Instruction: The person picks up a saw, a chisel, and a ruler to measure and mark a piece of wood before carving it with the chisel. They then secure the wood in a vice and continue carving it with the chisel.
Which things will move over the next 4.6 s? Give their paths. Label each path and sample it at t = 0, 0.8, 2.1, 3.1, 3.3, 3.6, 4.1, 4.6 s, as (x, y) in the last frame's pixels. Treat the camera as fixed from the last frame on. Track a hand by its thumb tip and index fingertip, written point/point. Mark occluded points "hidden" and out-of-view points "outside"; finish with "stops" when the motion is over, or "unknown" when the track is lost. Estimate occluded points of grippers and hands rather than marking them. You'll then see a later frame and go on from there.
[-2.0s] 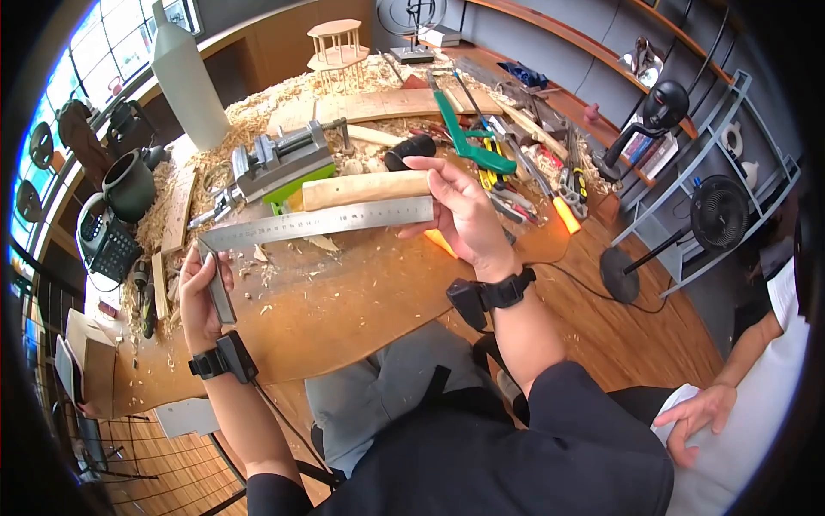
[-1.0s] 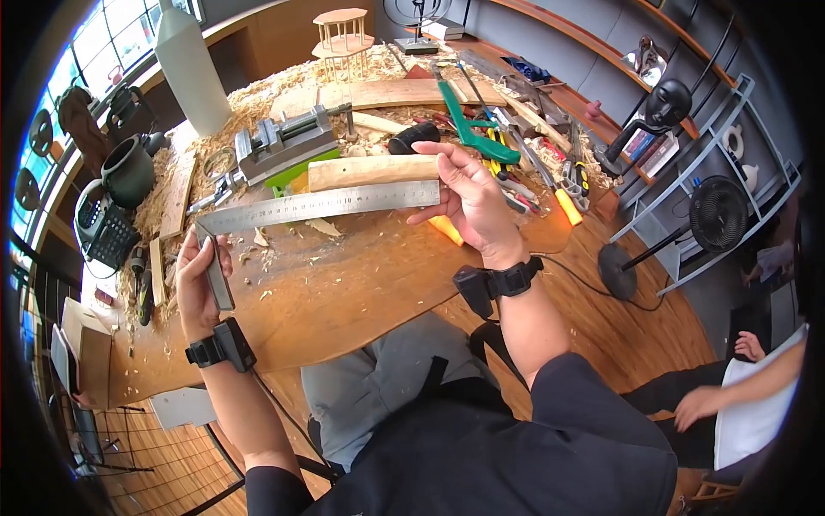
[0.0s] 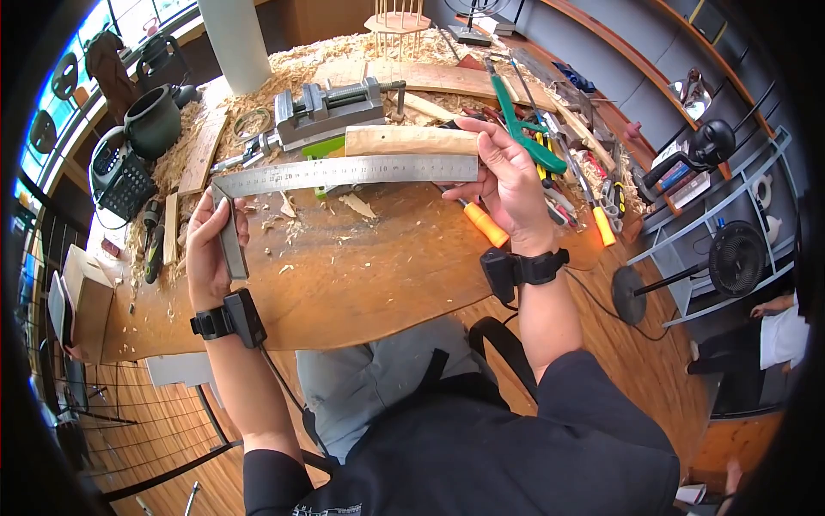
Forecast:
steel try square: (330, 172) (333, 176) (338, 179) (337, 181) (338, 183) (335, 195) (271, 234) (282, 252)
rounded wooden workpiece: (412, 141) (418, 147) (421, 150) (423, 152) (425, 155) (465, 133) (431, 232) (388, 193)
left hand: (224, 203)/(231, 183) (226, 203)/(232, 185) (228, 203)/(235, 185) (228, 203)/(235, 183) (231, 203)/(237, 186) (232, 206)/(238, 190) (177, 256)/(181, 248) (202, 215)/(198, 204)
right hand: (489, 132)/(460, 124) (495, 141)/(465, 132) (499, 152)/(472, 137) (494, 160)/(474, 139) (493, 165)/(474, 142) (518, 167)/(508, 148) (490, 245)/(474, 224) (453, 201)/(436, 173)

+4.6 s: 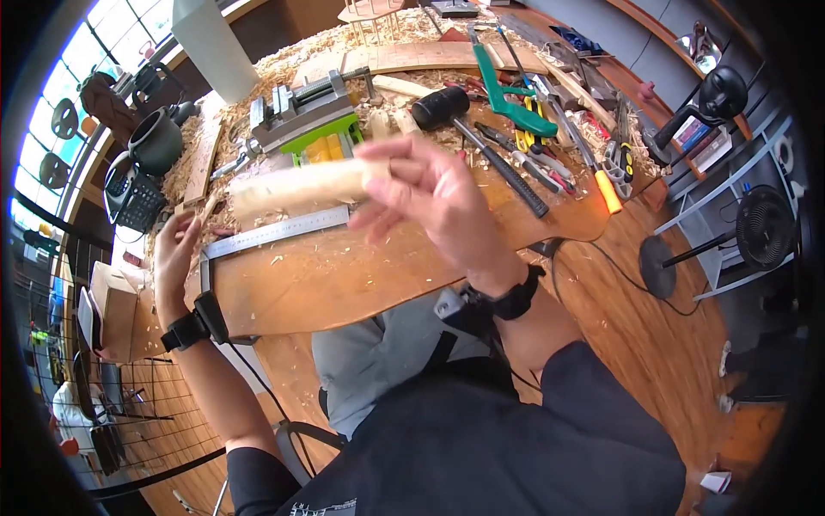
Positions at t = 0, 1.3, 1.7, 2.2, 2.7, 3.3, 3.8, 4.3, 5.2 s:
rounded wooden workpiece: (309, 184) (331, 136) (335, 122) (326, 120) (326, 123) (309, 116) stops
left hand: (198, 221)/(195, 212) (316, 150)/(328, 144) (305, 151)/(312, 142) (300, 162)/(295, 143) (300, 163)/(294, 144) (269, 141)/(269, 121) (266, 139)/(264, 119) stops
right hand: (373, 182)/(361, 156) (329, 114)/(337, 114) (352, 86)/(350, 95) (363, 75)/(352, 84) (367, 76)/(352, 83) (369, 70)/(344, 81) (367, 72)/(340, 86) (365, 73)/(340, 86) (364, 79)/(340, 87)

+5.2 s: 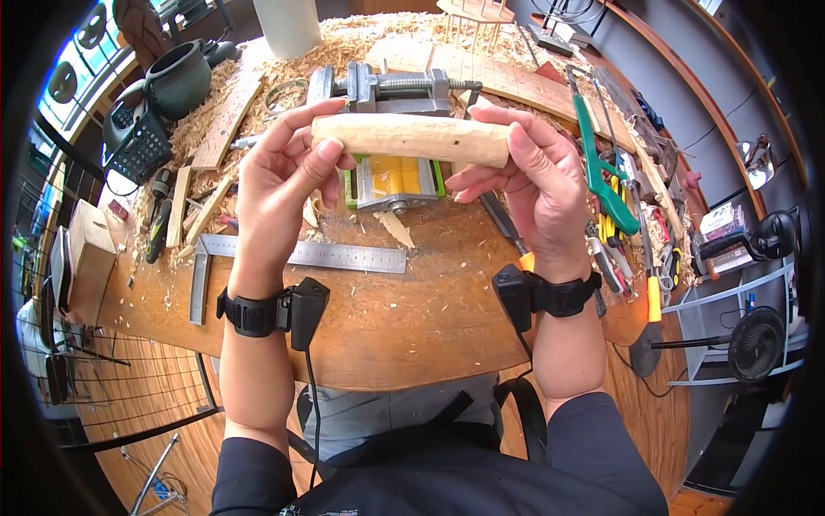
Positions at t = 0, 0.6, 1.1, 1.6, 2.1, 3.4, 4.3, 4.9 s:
rounded wooden workpiece: (411, 137) (412, 137) (422, 138) (445, 151) (443, 150) (429, 148) (438, 164) (440, 171)
short flat wooden plank: (227, 121) (227, 121) (227, 121) (227, 121) (227, 121) (227, 121) (229, 113) (209, 123)
left hand: (335, 140)/(337, 106) (337, 144)/(340, 110) (356, 153)/(359, 124) (395, 194)/(388, 158) (395, 193)/(388, 162) (375, 170)/(379, 145) (217, 154)/(202, 130) (203, 158)/(192, 135)
right hand: (524, 125)/(474, 111) (525, 124)/(469, 121) (530, 115)/(477, 116) (535, 110)/(494, 115) (533, 107)/(494, 114) (517, 115)/(486, 116) stops

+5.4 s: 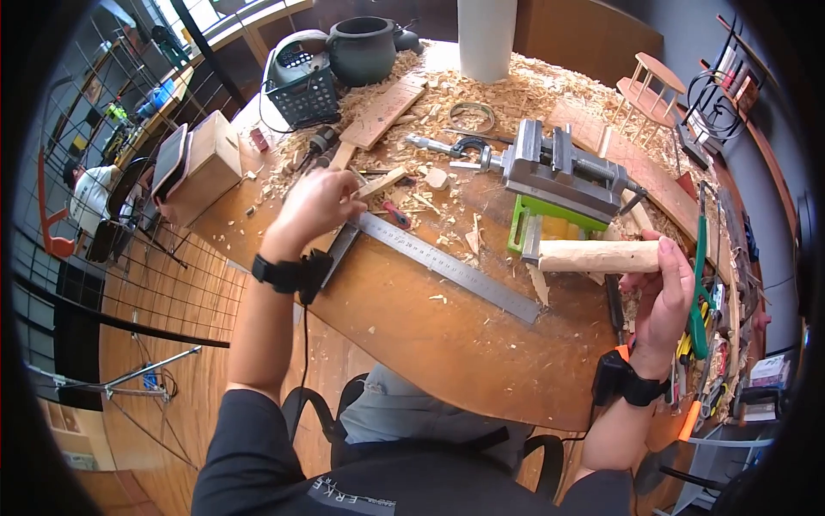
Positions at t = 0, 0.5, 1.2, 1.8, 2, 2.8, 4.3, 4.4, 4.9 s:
wide file with black and yellow-green handle: (318, 146) (318, 146) (306, 156) (301, 150) (309, 148) (295, 154) hidden (316, 176) (316, 176)
thin red-handled needle file: hidden hidden hidden hidden hidden hidden (352, 130) (351, 108) (366, 118)
narrow wooden stick: (379, 183) (387, 207) stops
left hand: (359, 206)/(352, 190) (359, 215)/(352, 204) (292, 181)/(280, 170) (283, 187)/(272, 171) (289, 187)/(279, 168) (273, 179)/(268, 170) (356, 107)/(363, 91) (320, 87)/(332, 65) (306, 95)/(324, 69)

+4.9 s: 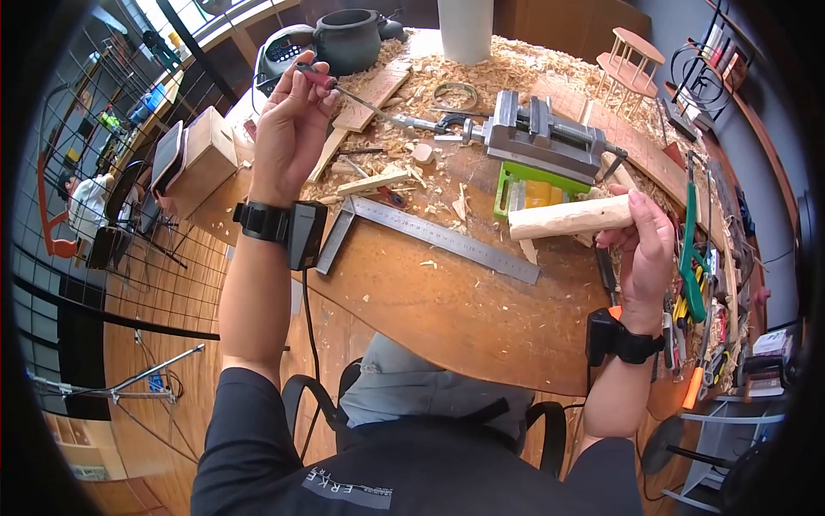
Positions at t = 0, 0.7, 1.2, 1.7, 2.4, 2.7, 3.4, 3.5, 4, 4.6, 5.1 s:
rounded wooden workpiece: (572, 217) (574, 216) (532, 225) (557, 206) (548, 257) (540, 267) (529, 276) stops
green hacksaw: (692, 241) (692, 241) (692, 241) (692, 241) (692, 241) (692, 241) (697, 245) (707, 243) (728, 252) (716, 261) (718, 270)
thin red-handled needle file: (351, 95) (368, 90) (301, 145) hidden hidden hidden hidden hidden hidden hidden hidden
left hand: (295, 77)/(311, 55) (298, 78)/(313, 72) (332, 132)/(327, 126) (548, 232)/(562, 190) (549, 278)/(567, 246) (537, 284)/(555, 258) (554, 242)/(558, 230) (550, 230)/(551, 220) (544, 216)/(547, 207) stops
right hand: (638, 194)/(613, 188) (641, 194)/(616, 187) (585, 209)/(573, 212) (619, 207)/(607, 208) (748, 298)/(744, 293) (720, 341)/(726, 333) (684, 292)/(698, 270) (703, 295)/(711, 273) (734, 301)/(740, 274) (710, 315)/(717, 286) (704, 314)/(713, 313)

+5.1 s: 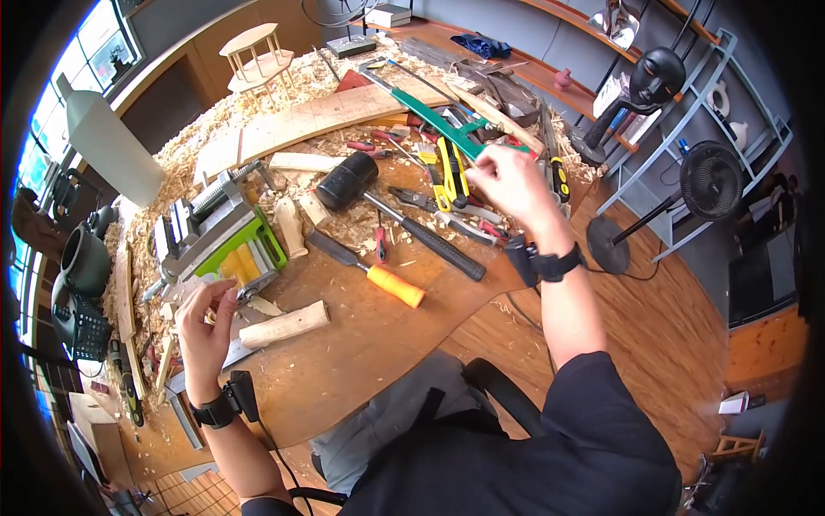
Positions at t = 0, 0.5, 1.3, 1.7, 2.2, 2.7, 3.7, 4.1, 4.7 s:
green hacksaw: (445, 124) (445, 124) (445, 124) (447, 133) (418, 129) (401, 138) stops
yellow and black utility knife: (452, 169) (447, 168) (452, 186) (467, 185) stops
right hand: (468, 175)/(482, 161) (456, 199)/(454, 164) (480, 218)/(477, 194) (498, 186)/(502, 156) (471, 183)/(459, 158) (493, 161)/(494, 154) (560, 160)/(568, 159) (549, 188)/(565, 165) (544, 207)/(555, 203)

